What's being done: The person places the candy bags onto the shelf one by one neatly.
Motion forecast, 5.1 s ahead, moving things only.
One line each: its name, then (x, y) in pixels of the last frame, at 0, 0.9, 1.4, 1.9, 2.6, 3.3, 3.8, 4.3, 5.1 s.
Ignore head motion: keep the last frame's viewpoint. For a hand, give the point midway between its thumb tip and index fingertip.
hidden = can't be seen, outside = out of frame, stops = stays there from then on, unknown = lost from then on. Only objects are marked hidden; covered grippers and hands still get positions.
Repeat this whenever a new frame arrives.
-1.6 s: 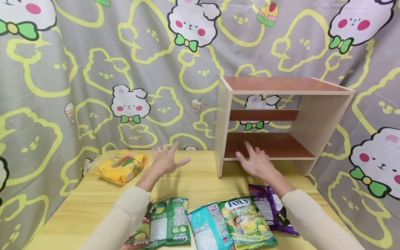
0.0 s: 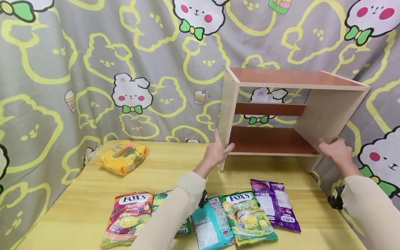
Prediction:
wooden shelf with reddish-brown boards: (284, 118) (282, 117) (282, 117) (283, 118) (282, 118) (278, 119) (265, 118) (247, 117) (221, 116)
left hand: (225, 136) (225, 140) (227, 147) (228, 148) (227, 148) (223, 150) (211, 148) (195, 149) (171, 146)

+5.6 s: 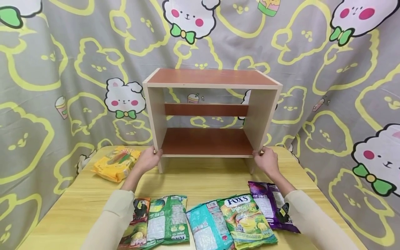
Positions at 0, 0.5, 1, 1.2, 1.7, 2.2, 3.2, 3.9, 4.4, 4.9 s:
right hand: (257, 155) (257, 154) (257, 154) (257, 154) (257, 154) (257, 153) (256, 153) (266, 169) (272, 184) (272, 188)

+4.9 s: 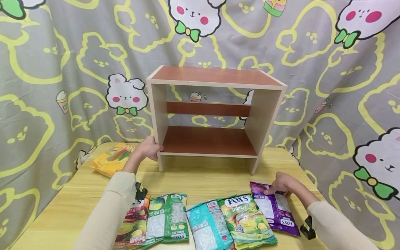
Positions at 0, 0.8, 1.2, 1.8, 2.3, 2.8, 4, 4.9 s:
purple Fox's berries candy bag: (275, 208) (279, 195) (279, 193) (280, 193) (280, 193) (280, 192) (280, 191) (277, 188)
right hand: (272, 189) (276, 181) (278, 179) (283, 183) (284, 187) (284, 186) (283, 185) (281, 181)

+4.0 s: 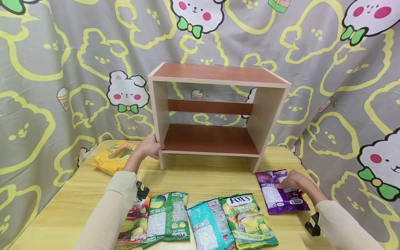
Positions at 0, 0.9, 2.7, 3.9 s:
purple Fox's berries candy bag: (282, 191) (280, 188) hidden (276, 197)

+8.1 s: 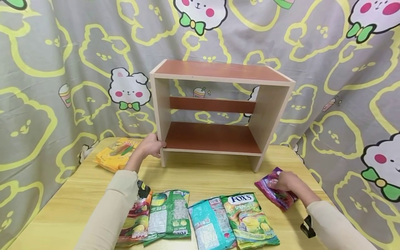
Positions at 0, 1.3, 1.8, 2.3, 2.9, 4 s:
right hand: (277, 188) (282, 185) (291, 185) (291, 188) (291, 187) (290, 184)

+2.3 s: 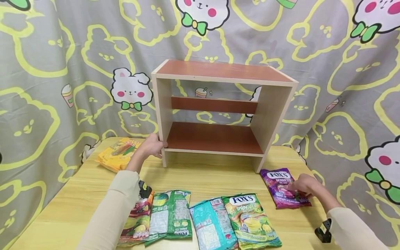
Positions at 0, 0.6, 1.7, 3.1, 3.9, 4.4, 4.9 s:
purple Fox's berries candy bag: (285, 188) (285, 188) (285, 186) (282, 182) (274, 180) (261, 172) (247, 153)
right hand: (293, 189) (294, 188) (292, 185) (289, 180) (277, 174) (264, 167) (251, 147)

